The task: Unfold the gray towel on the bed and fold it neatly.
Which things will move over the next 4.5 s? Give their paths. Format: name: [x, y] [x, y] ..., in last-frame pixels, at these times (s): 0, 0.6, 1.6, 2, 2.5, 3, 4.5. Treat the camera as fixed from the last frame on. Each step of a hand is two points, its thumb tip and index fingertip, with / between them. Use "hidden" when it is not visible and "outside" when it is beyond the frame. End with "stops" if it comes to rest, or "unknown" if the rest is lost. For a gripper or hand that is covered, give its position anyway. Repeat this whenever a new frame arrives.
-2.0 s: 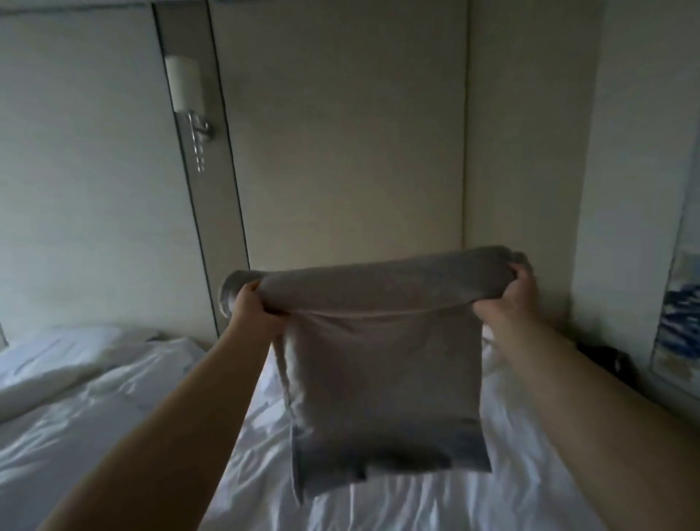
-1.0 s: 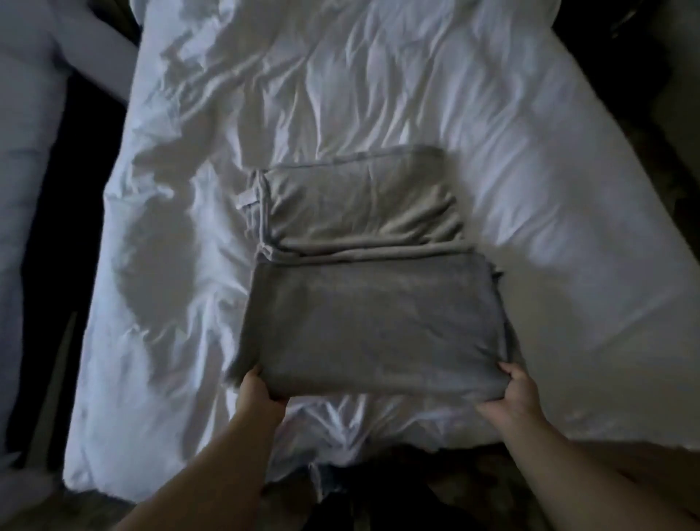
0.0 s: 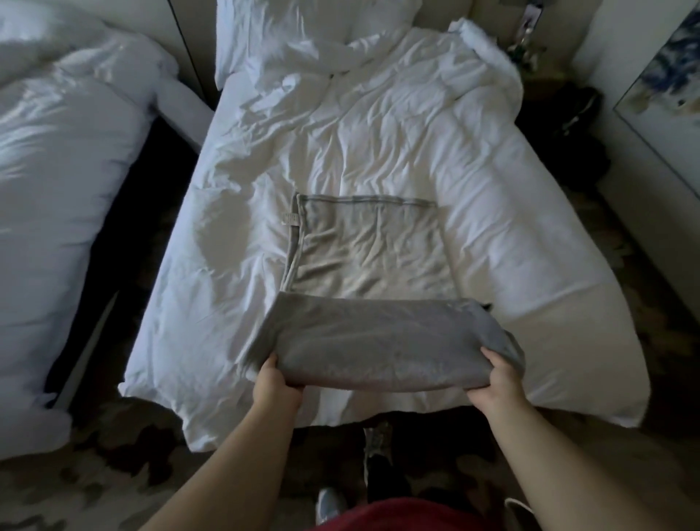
gray towel: [377, 301] [368, 369] [378, 282] [378, 275] [371, 282] [368, 281] [367, 268]
left hand: [284, 344]/[285, 348] [269, 419]/[276, 422] [287, 274]/[297, 277] [301, 292]/[294, 302] [302, 270]/[275, 276] [292, 272]/[277, 264] [302, 257]/[301, 252]
right hand: [478, 345]/[475, 335] [488, 427]/[480, 415] [475, 266]/[463, 268] [442, 274]/[443, 277] [435, 281]/[462, 284] [438, 278]/[457, 278] [433, 265]/[429, 254]

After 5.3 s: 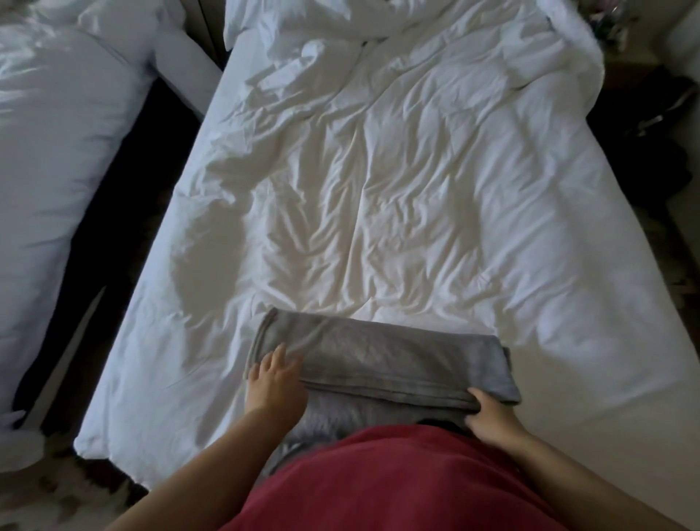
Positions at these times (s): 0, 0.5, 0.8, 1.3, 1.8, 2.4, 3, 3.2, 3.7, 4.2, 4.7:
gray towel: [381, 374] [381, 377] [385, 386] [378, 383] [360, 383] [375, 386] [392, 393] [402, 393] [396, 398] [370, 386] [333, 389]
left hand: [297, 378]/[303, 343] [304, 388]/[308, 370] [356, 341]/[351, 317] [343, 354]/[339, 335] [302, 352]/[293, 321] [335, 374]/[332, 341] [405, 373]/[387, 340] [473, 403]/[462, 373] [463, 406]/[456, 385] [410, 366]/[419, 375] [376, 367]/[368, 360]
right hand: [465, 418]/[463, 394] [459, 416]/[461, 394] [452, 390]/[456, 389] [376, 369]/[381, 340] [365, 360]/[378, 340] [388, 345]/[400, 326] [486, 370]/[497, 355] [491, 371]/[494, 379] [477, 381]/[468, 393] [429, 363]/[440, 358] [393, 355]/[383, 354]

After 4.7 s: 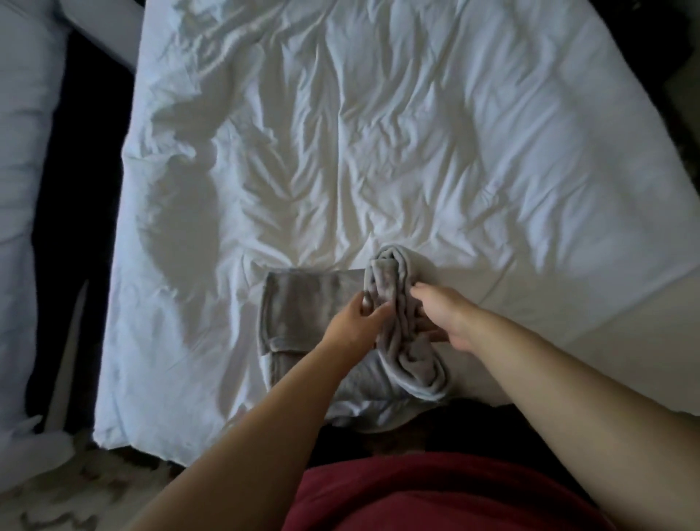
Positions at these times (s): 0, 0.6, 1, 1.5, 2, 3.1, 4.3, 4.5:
gray towel: [348, 334] [376, 328] [374, 332] [358, 330] [354, 331] [291, 338] [294, 330] [294, 327]
left hand: [391, 302]/[380, 298] [426, 345]/[393, 312] [434, 338]/[430, 337] [402, 321]/[375, 315] [406, 331]/[381, 302] [257, 367]/[258, 352] [262, 338]/[257, 342] [260, 335]/[257, 341]
right hand: [407, 287]/[395, 288] [451, 296]/[438, 273] [438, 300]/[423, 287] [396, 283]/[416, 273] [428, 267]/[445, 280] [278, 345]/[274, 353] [265, 291]/[276, 286] [263, 291]/[272, 284]

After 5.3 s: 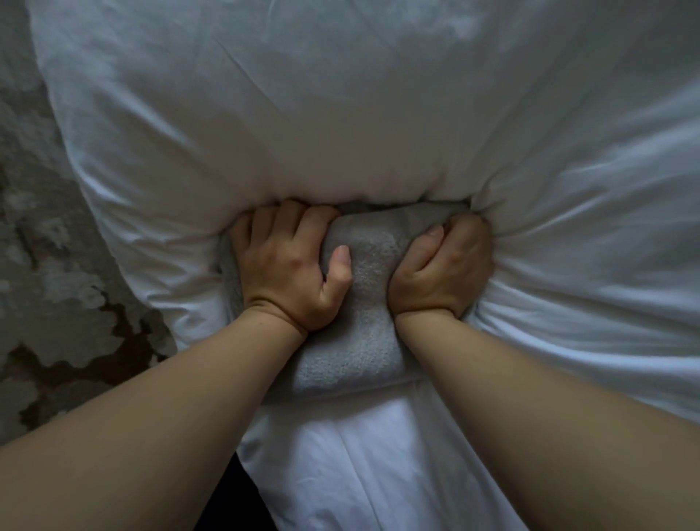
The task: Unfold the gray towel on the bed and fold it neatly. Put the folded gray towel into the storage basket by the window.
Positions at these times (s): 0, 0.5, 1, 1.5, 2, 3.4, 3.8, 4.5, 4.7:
gray towel: [363, 298] [361, 311] [340, 387] [347, 351] [350, 319] [338, 360] [343, 352] hidden hidden
left hand: [347, 240]/[327, 221] [347, 242]/[334, 212] [368, 423]/[305, 216] [286, 440]/[293, 238] [306, 395]/[295, 227] [295, 461]/[286, 268] [248, 347]/[216, 279] unknown
right hand: [435, 222]/[440, 232] [451, 228]/[458, 228] [292, 395]/[328, 184] [418, 448]/[404, 236] [409, 401]/[404, 220] [424, 385]/[419, 237] [424, 346]/[487, 275] unknown

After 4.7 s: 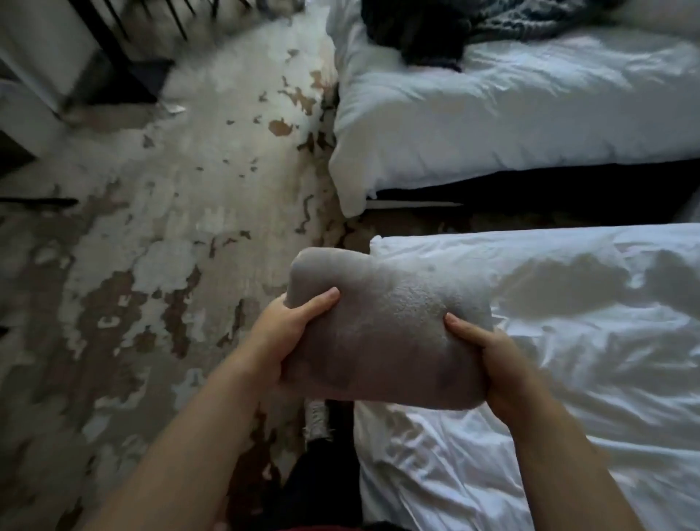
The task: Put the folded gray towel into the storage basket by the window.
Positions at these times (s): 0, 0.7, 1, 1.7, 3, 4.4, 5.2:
gray towel: [385, 331] [254, 148] [274, 74] outside outside outside outside
left hand: [339, 292]/[336, 296] [203, 105]/[225, 133] [232, 38]/[247, 71] outside outside outside outside
right hand: [444, 326]/[432, 317] [299, 132]/[310, 152] [310, 54]/[315, 74] outside outside outside outside

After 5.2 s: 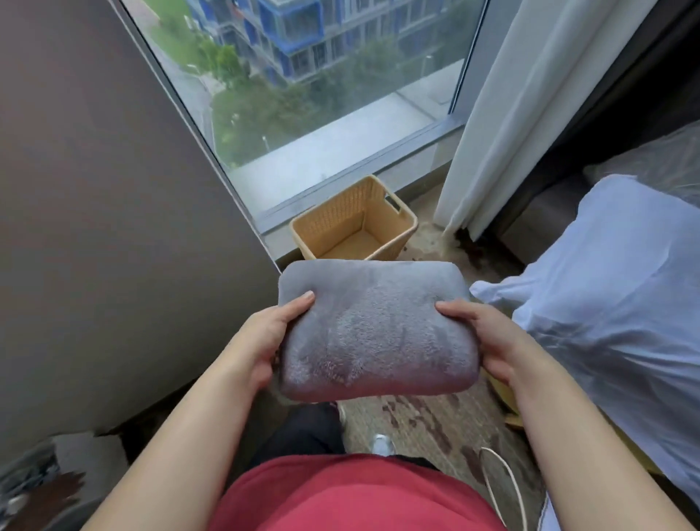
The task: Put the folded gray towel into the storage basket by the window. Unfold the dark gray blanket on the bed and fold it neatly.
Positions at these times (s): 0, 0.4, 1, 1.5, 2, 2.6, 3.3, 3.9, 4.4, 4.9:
gray towel: [377, 330] [372, 196] [394, 166] [352, 234] [352, 270] [349, 259] [349, 273] [349, 263] stops
left hand: [321, 294]/[322, 310] [336, 162]/[336, 186] [358, 159]/[362, 179] [330, 232]/[331, 242] [329, 274]/[329, 279] [339, 254]/[325, 248] [354, 286]/[328, 267] [349, 268]/[329, 257] [310, 166]/[314, 168] [318, 157]/[331, 157]
right hand: [433, 307]/[424, 309] [412, 179]/[411, 193] [411, 142]/[412, 156] [364, 218]/[368, 225] [360, 256]/[366, 256] [355, 250]/[360, 238] [370, 277]/[351, 251] [370, 254]/[359, 243] [354, 155]/[359, 159] [380, 93]/[397, 81]

